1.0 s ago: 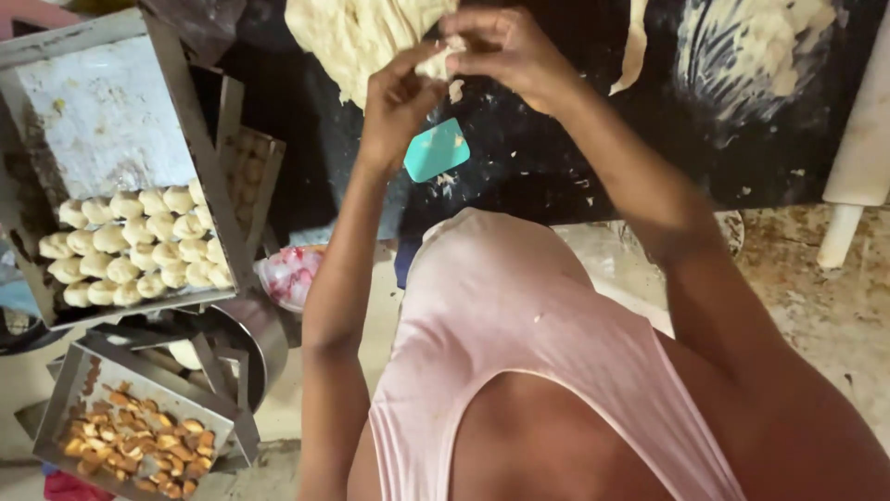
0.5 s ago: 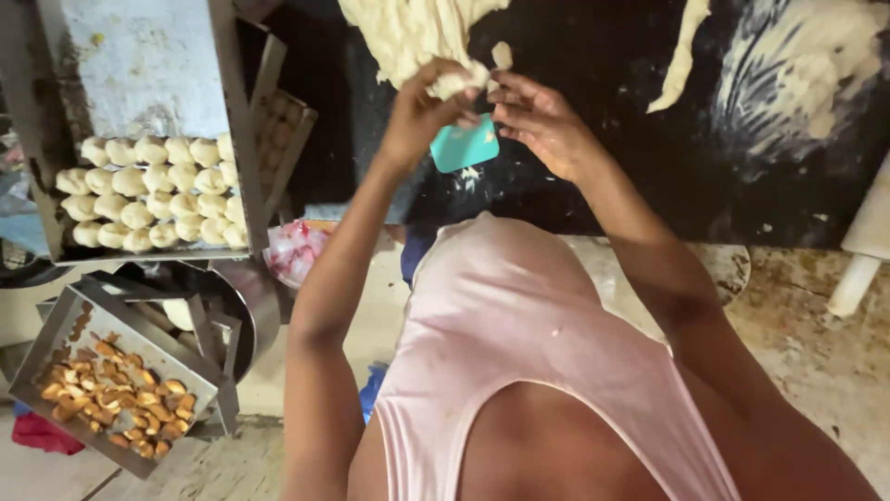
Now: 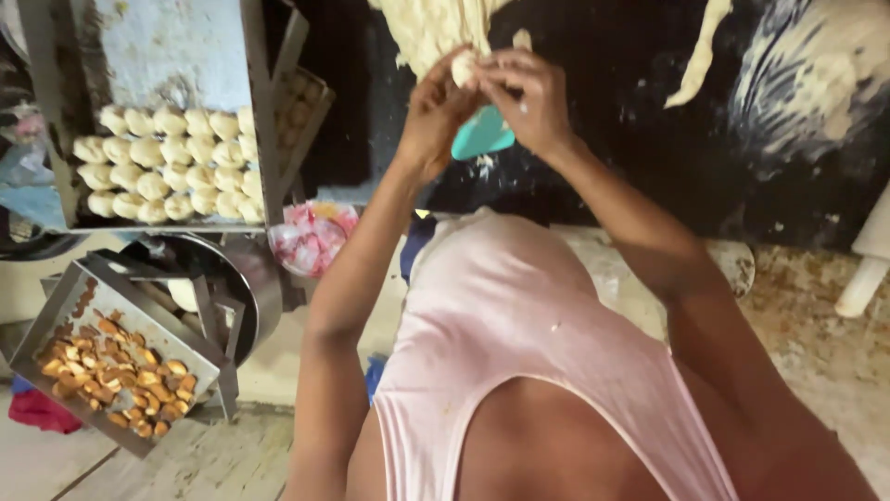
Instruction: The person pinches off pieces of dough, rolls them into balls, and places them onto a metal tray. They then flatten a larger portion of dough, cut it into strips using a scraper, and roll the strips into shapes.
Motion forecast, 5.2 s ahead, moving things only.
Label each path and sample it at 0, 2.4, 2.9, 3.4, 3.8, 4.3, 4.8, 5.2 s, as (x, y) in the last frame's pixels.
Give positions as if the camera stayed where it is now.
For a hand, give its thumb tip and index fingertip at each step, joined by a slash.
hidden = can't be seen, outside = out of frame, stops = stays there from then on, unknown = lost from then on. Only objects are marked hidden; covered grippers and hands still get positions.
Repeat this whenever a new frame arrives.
teal plastic dough scraper: (483, 132) (505, 207) (589, 307) (589, 307) (589, 307) (613, 245) (413, 121) (442, 122)
long dough strip: (699, 56) hidden hidden (453, 139) (460, 157) (479, 156) (449, 129) (464, 135)
left hand: (473, 82)/(470, 46) (430, 187)/(430, 161) (433, 211)/(433, 189) (428, 167)/(393, 129) (431, 162)/(414, 135) (449, 173)/(449, 138) (452, 162)/(459, 133) (441, 153)/(438, 136)
right hand: (480, 80)/(474, 63) (535, 175)/(548, 156) unknown

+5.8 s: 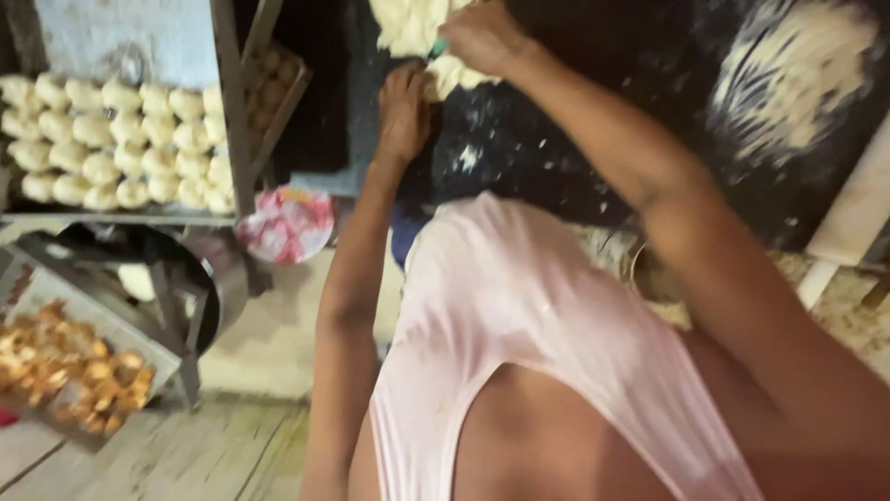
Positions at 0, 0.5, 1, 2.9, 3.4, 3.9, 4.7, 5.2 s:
teal plastic dough scraper: (439, 46) (637, 45) hidden hidden hidden (533, 66) (510, 40) (510, 40)
long dough strip: (456, 74) (478, 93) (483, 71) (459, 110) stops
small dough ball: hidden hidden hidden hidden (404, 120) (393, 98) (429, 110) (349, 98)
left hand: (418, 103)/(427, 69) (439, 106)/(433, 74) (471, 90)/(467, 57) (428, 123)/(440, 102) (400, 112)/(405, 101) (399, 101)/(394, 77) (416, 89)/(429, 70) (367, 99)/(364, 67)
right hand: (449, 52)/(454, 51) (500, 85)/(479, 43) (495, 85)/(499, 48) unknown

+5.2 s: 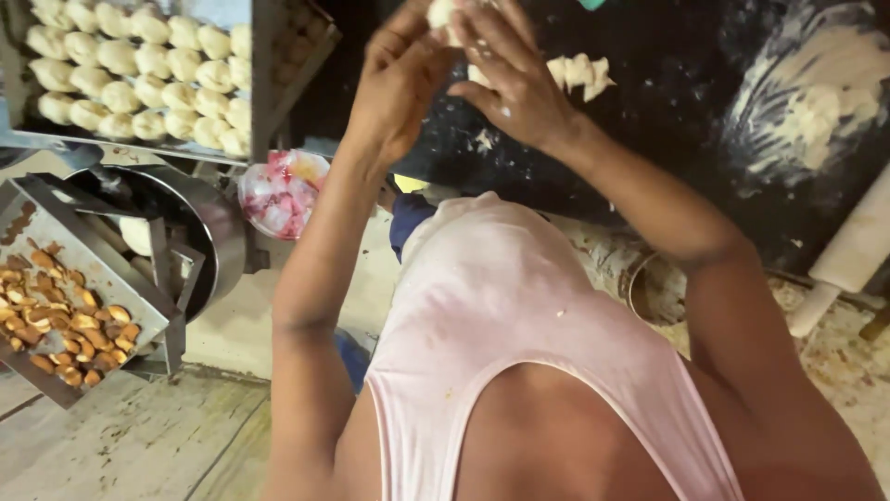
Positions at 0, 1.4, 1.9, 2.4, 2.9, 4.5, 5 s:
small dough ball: (446, 15) outside stops
small dough ball: hidden hidden (475, 47) (380, 77) (418, 66) (247, 67) (215, 34)
left hand: (446, 39)/(447, 6) (161, 86)/(82, 43) (367, 74)/(358, 22) (373, 69)/(381, 56) (408, 69)/(405, 27) (268, 80)/(274, 40) outside

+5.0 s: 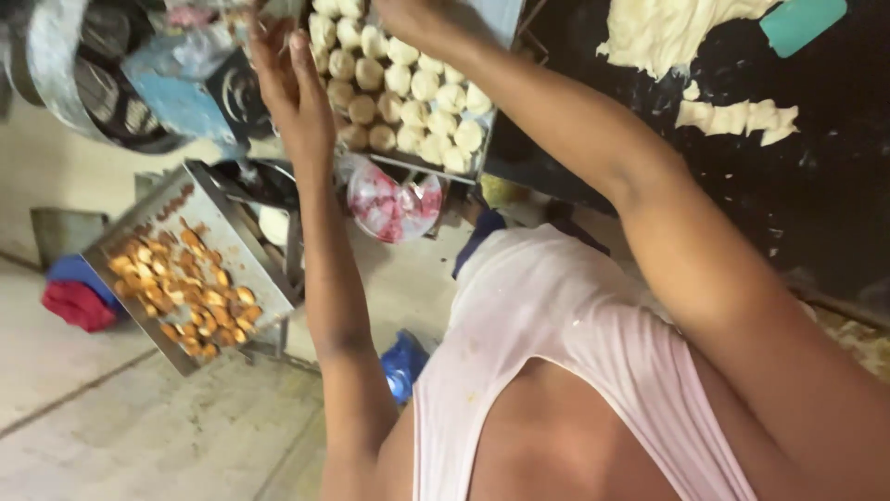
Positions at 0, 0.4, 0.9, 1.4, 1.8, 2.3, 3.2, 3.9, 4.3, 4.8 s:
small dough ball: (512, 65) (501, 51) (486, 30) stops
small dough ball: hidden hidden (693, 106) (645, 87) (785, 72) (788, 77) (677, 86) (590, 72) (525, 61) (525, 61)
left hand: (297, 41)/(240, 14) (396, 8)/outside (682, 109)/(694, 79) (621, 88)/(614, 67) (740, 85)/(754, 54) (727, 101)/(767, 68) (644, 105)/(663, 65) (375, 104)/(313, 71) (503, 96)/(504, 62) (681, 139)/(690, 111)

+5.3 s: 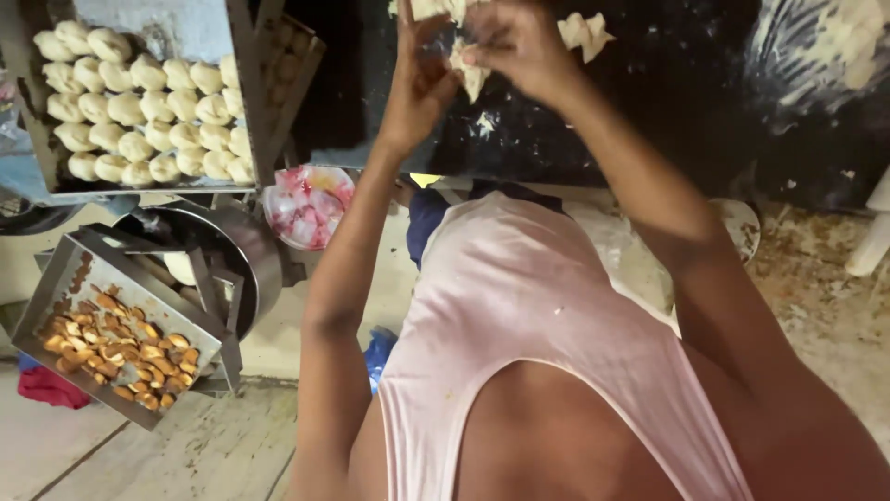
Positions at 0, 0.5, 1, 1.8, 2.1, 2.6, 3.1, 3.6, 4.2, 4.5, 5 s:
small dough ball: (470, 70) (488, 56) (437, 1) (430, 22) (415, 25) (349, 88) (159, 59) (180, 74) (211, 96) stops
small dough ball: hidden hidden hidden hidden hidden hidden hidden (592, 56) (475, 71) (472, 66) (479, 88)
left hand: (454, 78)/(413, 6) (469, 55)/(483, 26) (439, 30)/(433, 6) (430, 44)/(428, 8) (416, 41)/(415, 7) (351, 114)/(331, 40) (124, 60)/(91, 19) (200, 48)/(197, 16) (463, 66)/(471, 47) (480, 89)/(474, 44) (481, 104)/(472, 74)
right hand: (471, 61)/(466, 35) (487, 80)/(484, 35) (481, 89)/(481, 66) (447, 67)/(444, 56) (492, 54)/(492, 24) (343, 99)/(328, 35) (204, 35)/(198, 30) (575, 81)/(568, 66) (482, 123)/(476, 99) (490, 88)/(479, 70) (498, 88)/(488, 60)

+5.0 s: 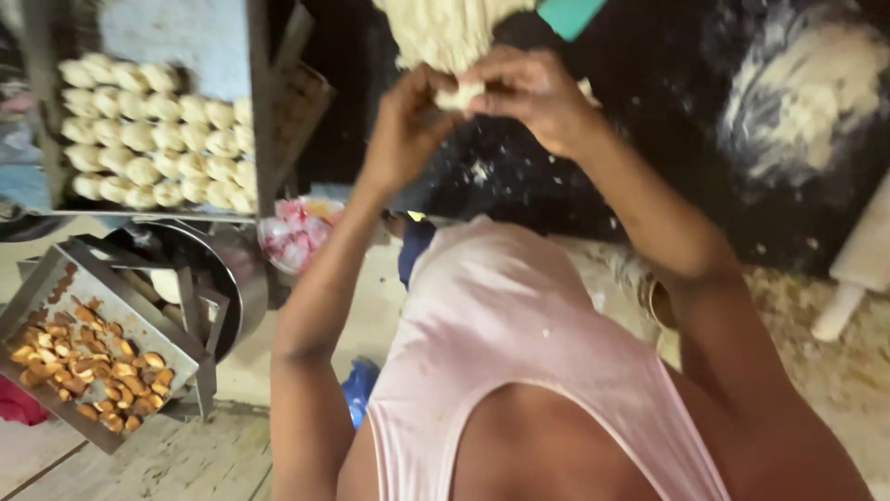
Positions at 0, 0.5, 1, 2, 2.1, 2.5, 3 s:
small dough ball: (460, 96) (402, 71) (342, 79) (243, 93) stops
small dough piece: (587, 92) (587, 92) (587, 92) (607, 113) (604, 110) (580, 90) (600, 72)
left hand: (461, 107)/(453, 77) (404, 87)/(400, 44) (241, 134)/(241, 64) (426, 125)/(432, 60) (506, 146)/(518, 101) (536, 92)/(548, 64) (552, 81)/(558, 54)
right hand: (476, 92)/(468, 67) (421, 106)/(412, 90) (318, 135)/(286, 109) (620, 117)/(612, 102) (610, 103)/(609, 106) (568, 117)/(555, 98) (575, 89)/(573, 66)

